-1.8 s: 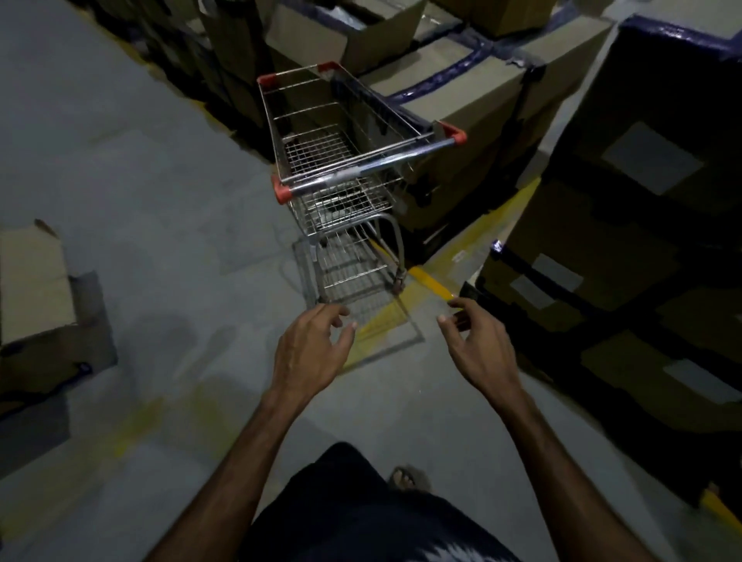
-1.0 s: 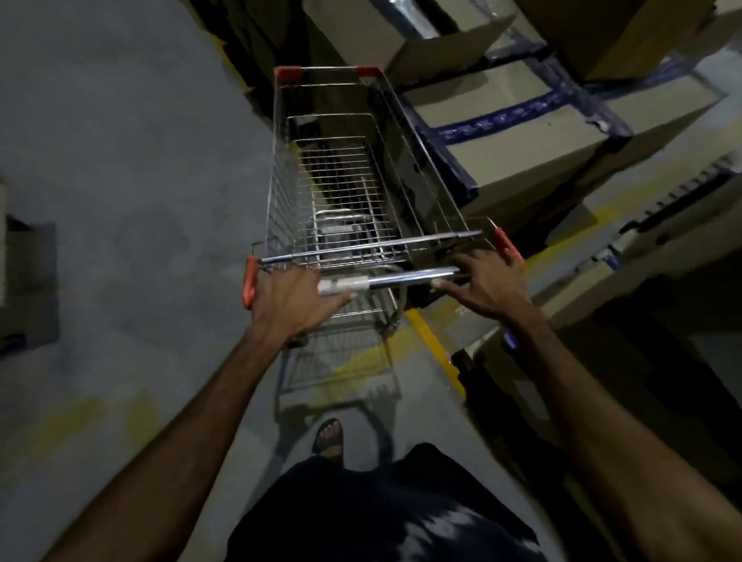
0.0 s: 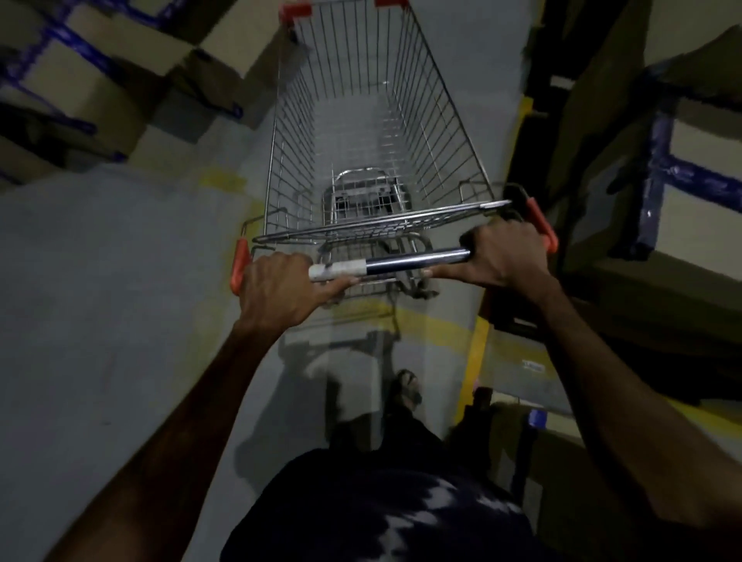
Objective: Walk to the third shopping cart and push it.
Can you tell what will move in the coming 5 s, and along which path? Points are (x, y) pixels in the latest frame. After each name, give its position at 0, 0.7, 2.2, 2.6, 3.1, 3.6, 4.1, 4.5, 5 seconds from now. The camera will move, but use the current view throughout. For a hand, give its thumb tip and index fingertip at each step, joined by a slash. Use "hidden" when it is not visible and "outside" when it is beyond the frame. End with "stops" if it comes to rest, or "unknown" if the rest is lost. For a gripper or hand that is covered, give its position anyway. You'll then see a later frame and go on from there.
wire shopping cart with red corners and white handle label: (365, 162) (8, 361) outside outside outside outside outside outside outside
left hand: (354, 277)/(299, 289) (86, 462)/(60, 490) outside outside outside outside outside outside outside
right hand: (425, 273)/(484, 262) (143, 419)/(214, 358) outside outside outside outside outside outside outside

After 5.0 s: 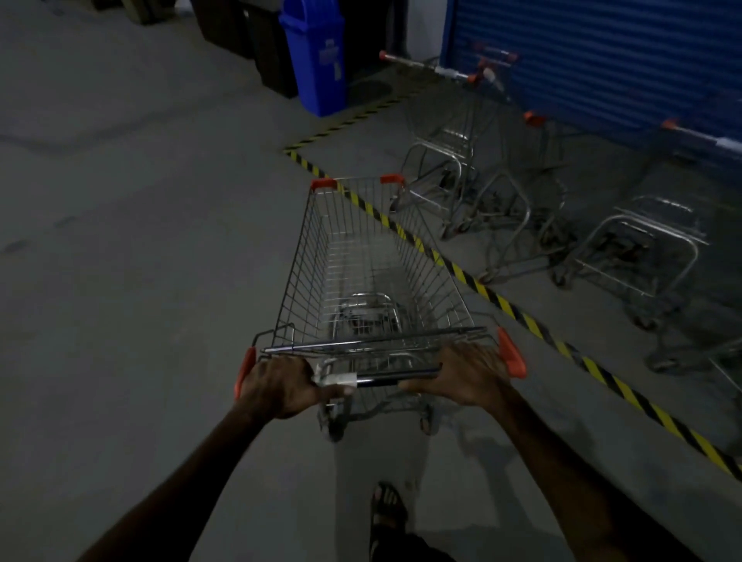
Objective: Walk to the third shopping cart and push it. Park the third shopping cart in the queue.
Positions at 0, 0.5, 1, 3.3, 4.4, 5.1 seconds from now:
wire shopping cart with red corners and white handle label: (365, 287) (335, 155) (310, 80) (363, 2) outside outside
left hand: (354, 383)/(304, 397) (331, 239)/(294, 258) (313, 160)/(295, 170) (337, 40)/(328, 40) (363, 17)/(366, 28) (347, 20)/(350, 18)
right hand: (399, 381)/(420, 360) (362, 239)/(394, 234) (338, 153)/(358, 140) (346, 35)/(350, 57) (365, 16)/(377, 34) (343, 20)/(348, 29)

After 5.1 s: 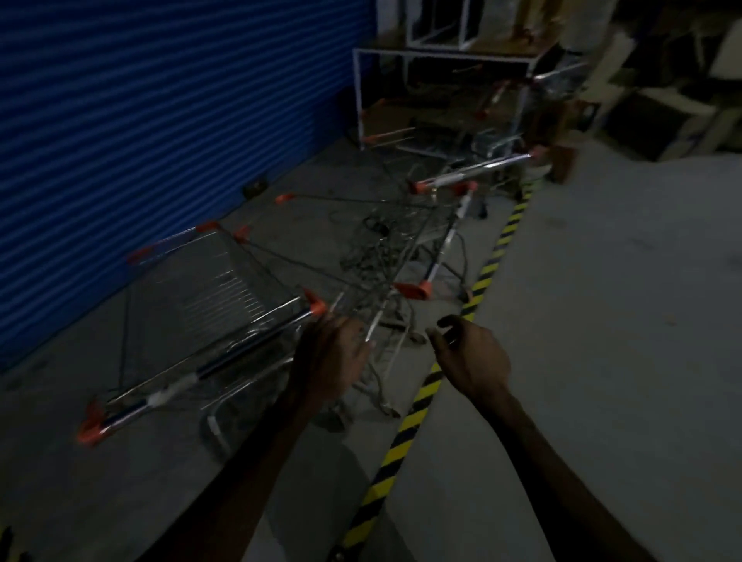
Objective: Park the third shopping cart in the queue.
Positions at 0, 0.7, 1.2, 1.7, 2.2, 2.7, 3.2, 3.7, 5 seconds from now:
left hand: (369, 345)/(360, 338) outside outside outside unknown
right hand: (429, 325)/(437, 322) outside outside unknown

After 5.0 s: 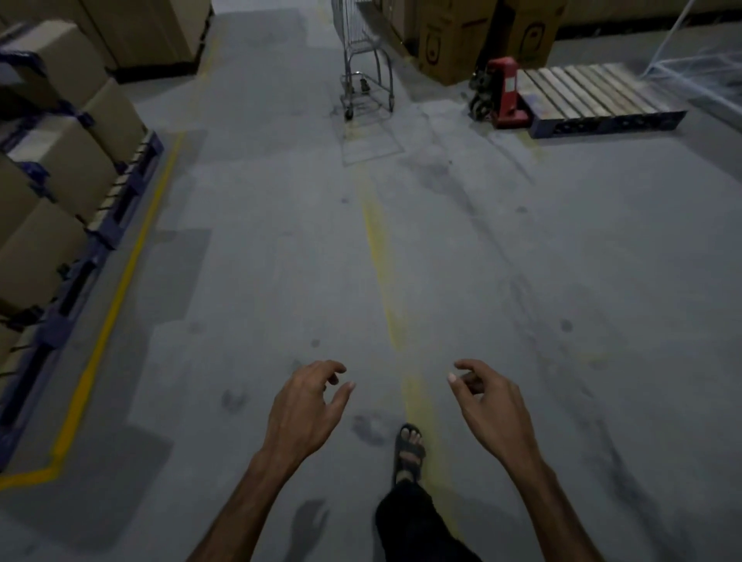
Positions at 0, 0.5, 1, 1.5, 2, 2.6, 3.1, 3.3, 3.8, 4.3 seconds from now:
left hand: (352, 380)/(343, 369) (360, 194)/(353, 191) (346, 116)/(342, 115) (352, 71)/(349, 71) (358, 25)/(355, 25) outside outside outside outside outside
right hand: (449, 373)/(451, 364) (430, 184)/(431, 184) (397, 110)/(400, 111) (394, 64)/(396, 67) (392, 22)/(393, 24) outside outside outside outside outside

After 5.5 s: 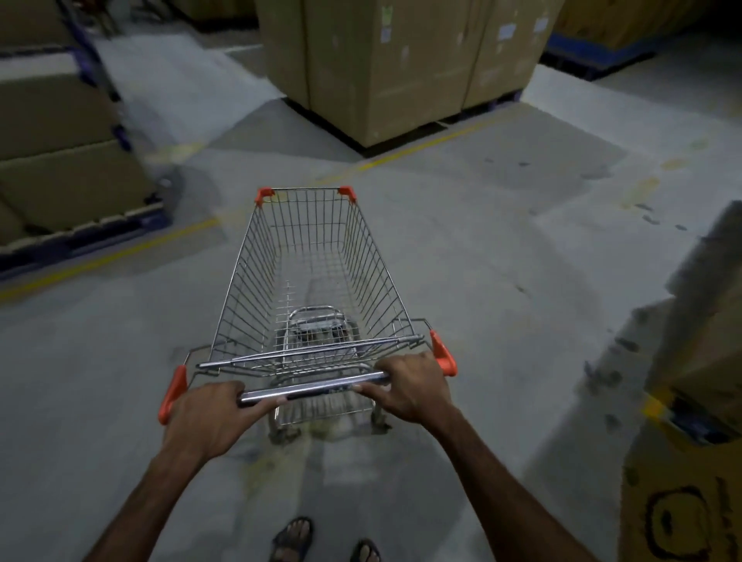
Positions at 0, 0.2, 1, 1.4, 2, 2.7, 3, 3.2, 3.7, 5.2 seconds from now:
wire shopping cart with red corners and chrome handle: (313, 301) (267, 307) (26, 408) outside outside outside outside outside hidden hidden
left hand: (282, 393)/(233, 416) (236, 411)/(184, 443) outside outside outside outside unknown
right hand: (351, 382)/(386, 381) (308, 386)/(340, 371) (41, 460)/(109, 419) outside outside outside outside unknown

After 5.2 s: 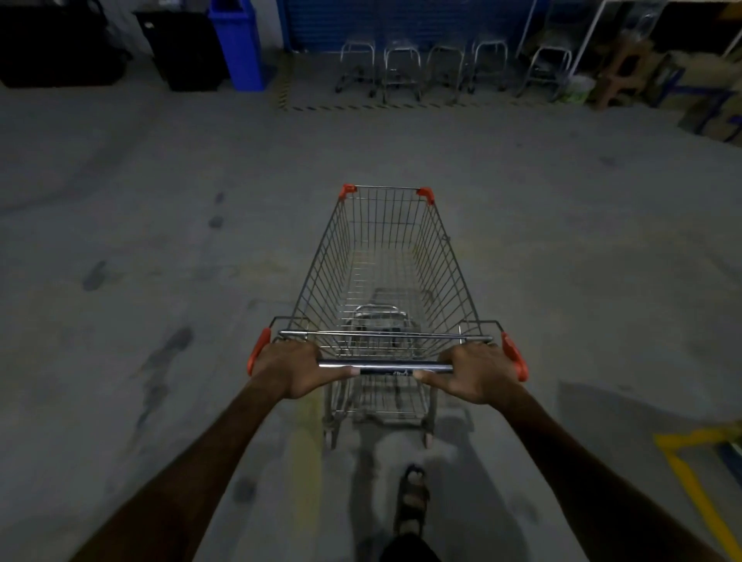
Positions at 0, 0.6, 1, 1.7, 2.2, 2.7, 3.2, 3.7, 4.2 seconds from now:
wire shopping cart with red corners and chrome handle: (383, 292) (381, 169) (369, 122) (360, 73) (346, 50) (328, 31) (317, 16) (309, 6) outside
left hand: (361, 370)/(324, 365) (369, 210)/(336, 228) (362, 152)/(336, 175) (354, 92)/(333, 115) (342, 64)/(326, 84) (325, 41)/(313, 57) (314, 28)/(302, 44) (307, 12)/(296, 29) (299, 2)/(292, 18)
right hand: (412, 374)/(435, 367) (403, 210)/(419, 223) (390, 151)/(403, 164) (375, 93)/(389, 108) (359, 67)/(370, 80) (340, 46)/(354, 60) (328, 31)/(341, 37) (319, 19)/(332, 27) (308, 1)/(319, 11)

